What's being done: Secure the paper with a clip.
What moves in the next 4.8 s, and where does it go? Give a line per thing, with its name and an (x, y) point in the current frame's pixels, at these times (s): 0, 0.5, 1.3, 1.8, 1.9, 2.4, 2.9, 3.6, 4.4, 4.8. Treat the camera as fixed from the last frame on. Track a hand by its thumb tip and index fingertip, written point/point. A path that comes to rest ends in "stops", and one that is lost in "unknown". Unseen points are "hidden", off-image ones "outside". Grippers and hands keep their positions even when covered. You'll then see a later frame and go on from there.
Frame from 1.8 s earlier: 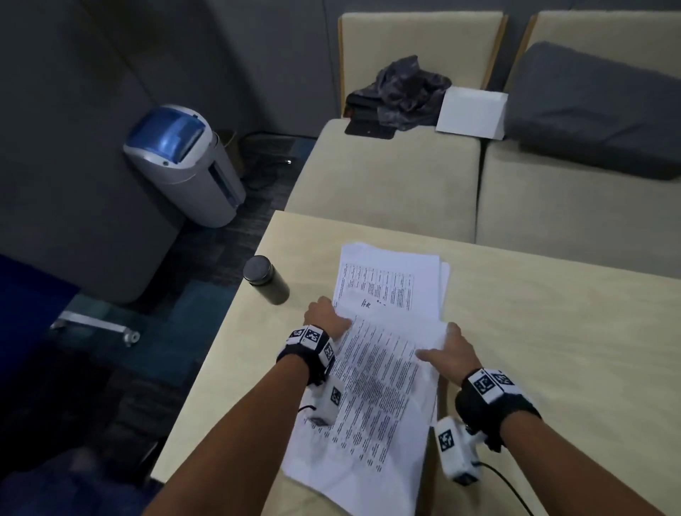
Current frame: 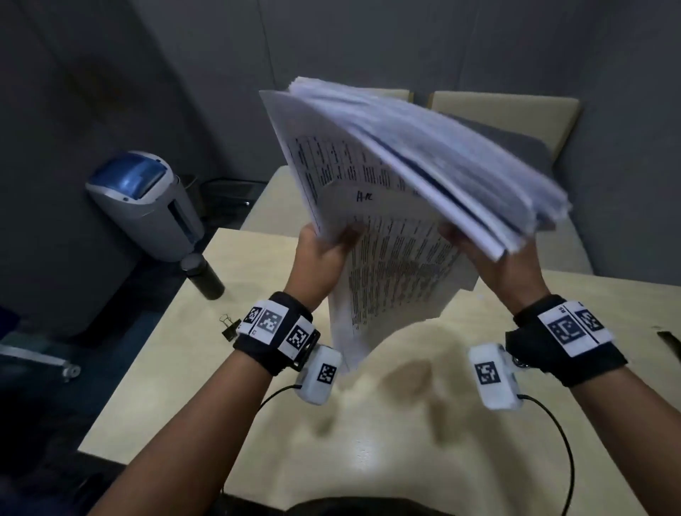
stack of printed papers: (402, 213) (421, 301) (426, 307) (438, 279) (442, 273) (429, 330) (431, 327) (434, 322) (446, 265) (429, 303)
left hand: (358, 228)/(358, 226) (391, 292)/(383, 281) (405, 286)/(400, 265) (359, 296)/(353, 282) (365, 275)/(356, 256) (373, 327)/(365, 313) (373, 319)/(368, 307) (392, 293)/(385, 301) (410, 245)/(408, 223) (404, 284)/(401, 266)
right hand: (454, 225)/(453, 224) (439, 299)/(445, 285) (411, 278)/(404, 247) (504, 246)/(502, 223) (511, 253)/(515, 227) (489, 348)/(496, 334) (487, 331)/(492, 324) (444, 309)/(429, 282) (474, 254)/(479, 238) (461, 302)/(460, 293)

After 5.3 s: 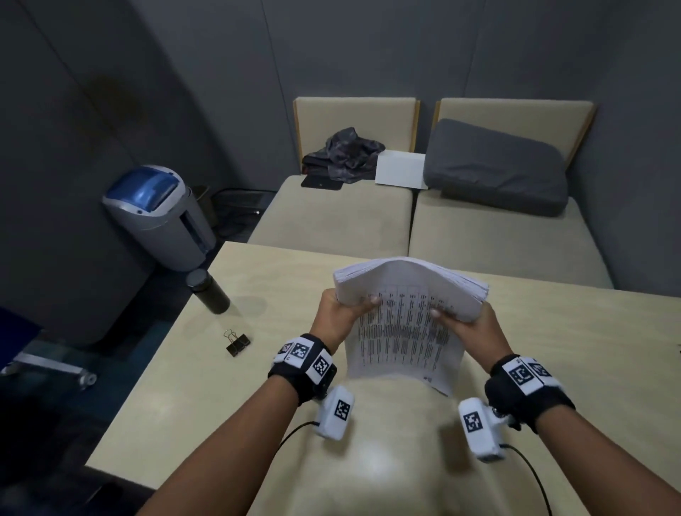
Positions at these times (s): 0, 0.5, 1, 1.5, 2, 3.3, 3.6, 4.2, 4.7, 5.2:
stack of printed papers: (404, 321) (362, 289) (368, 305) (374, 382) (377, 402) (382, 404) (382, 404) (383, 406) (384, 400) (383, 398)
black binder clip: (237, 344) (237, 344) (237, 344) (237, 344) (234, 343) (348, 301) (358, 292) (368, 303) (377, 313) (377, 316)
left hand: (379, 299)/(374, 290) (333, 267)/(328, 262) (336, 294)/(327, 310) (351, 343)/(334, 338) (278, 322)/(277, 325) (348, 288)/(345, 294) (353, 271)/(349, 287) (374, 276)/(359, 289) (383, 281)/(367, 297) (365, 282)/(353, 286)
right hand: (429, 313)/(439, 299) (393, 283)/(399, 259) (391, 309)/(400, 298) (385, 348)/(394, 335) (394, 380)/(405, 376) (400, 317)/(414, 314) (385, 314)/(398, 322) (387, 325)/(387, 320) (390, 322)/(390, 318) (391, 323)/(396, 312)

